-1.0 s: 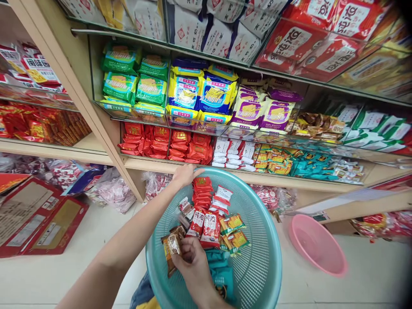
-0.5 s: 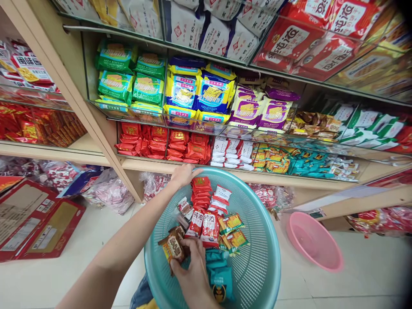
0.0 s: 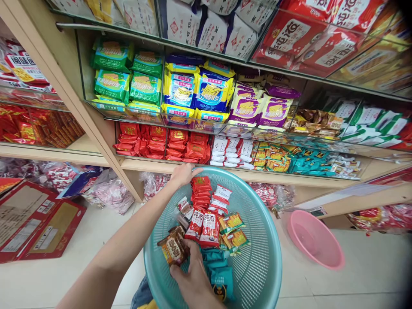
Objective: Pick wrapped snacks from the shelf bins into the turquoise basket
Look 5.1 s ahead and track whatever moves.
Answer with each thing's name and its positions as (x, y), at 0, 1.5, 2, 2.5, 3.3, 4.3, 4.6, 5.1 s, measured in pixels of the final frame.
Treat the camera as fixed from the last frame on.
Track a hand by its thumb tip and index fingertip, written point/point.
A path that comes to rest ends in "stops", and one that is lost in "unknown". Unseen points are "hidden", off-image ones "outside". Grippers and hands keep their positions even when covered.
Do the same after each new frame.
turquoise plastic basket: (214, 249) (205, 220) (205, 209) (206, 207) (211, 207) (212, 213) (205, 226) (204, 230)
brown snack packet: (172, 250) hidden hidden hidden hidden hidden (182, 244) (182, 244)
orange and green snack packet: hidden hidden hidden (300, 152) (280, 148) (280, 149) (277, 152) (302, 186)
left hand: (203, 168)/(193, 172) (202, 167)/(194, 170) (200, 167)/(194, 168) (191, 168)/(195, 166) (198, 167)/(195, 169) (202, 166)/(195, 168) stops

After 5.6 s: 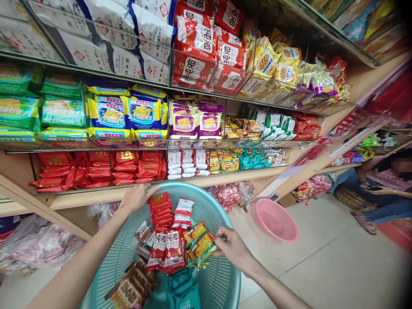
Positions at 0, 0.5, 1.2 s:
right hand: (214, 240)/(218, 242) (217, 243)/(213, 241) (203, 264)/(198, 247)

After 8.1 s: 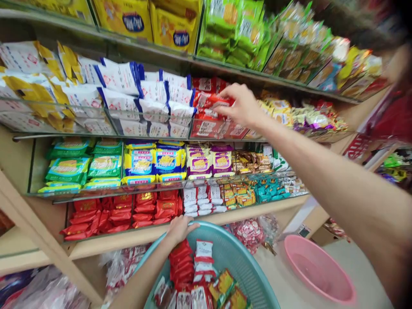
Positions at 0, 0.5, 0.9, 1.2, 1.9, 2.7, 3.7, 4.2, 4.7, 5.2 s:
turquoise plastic basket: (207, 282) outside outside outside outside outside outside outside outside outside
red snack packet with white label: (219, 101) (252, 147) (193, 292) (189, 307) outside outside outside outside outside outside
right hand: (215, 109)/(218, 101) (243, 187)/(246, 172) (198, 301)/(197, 288) outside/(190, 302) outside (188, 308)/(176, 271) outside/(194, 280) outside/(176, 276) outside/(178, 279) outside/(162, 305)

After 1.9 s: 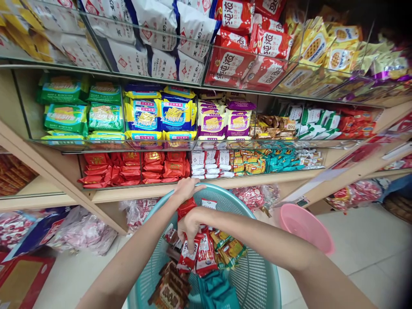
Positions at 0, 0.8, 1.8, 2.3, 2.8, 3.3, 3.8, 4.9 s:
turquoise plastic basket: (205, 263) (204, 261) (204, 263) (204, 262) (205, 263) (204, 261) (204, 260) (202, 220)
right hand: (194, 258)/(189, 248) (192, 246)/(182, 220) (206, 276)/(198, 228) (181, 284)/(182, 223) (188, 277)/(184, 226) (177, 284)/(170, 243) (175, 286)/(168, 244) unknown

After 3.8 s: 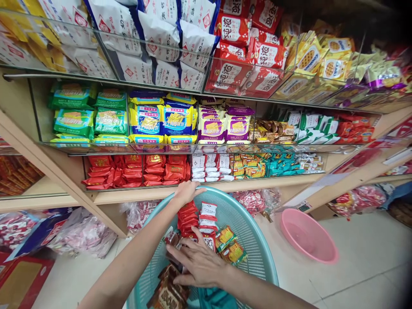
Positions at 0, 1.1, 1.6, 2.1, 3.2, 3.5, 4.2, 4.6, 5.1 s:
turquoise plastic basket: (203, 264) (202, 223) (202, 228) (205, 231) (205, 247) stops

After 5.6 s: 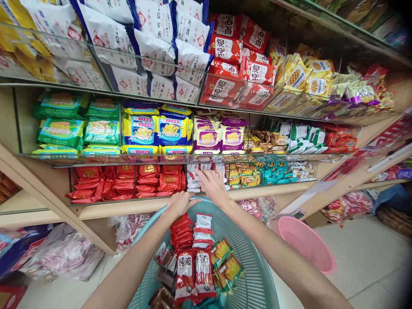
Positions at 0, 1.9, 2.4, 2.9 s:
small white snack packet with red edges: (205, 174) (205, 217) stops
right hand: (203, 181)/(195, 170) (206, 215)/(214, 215) unknown

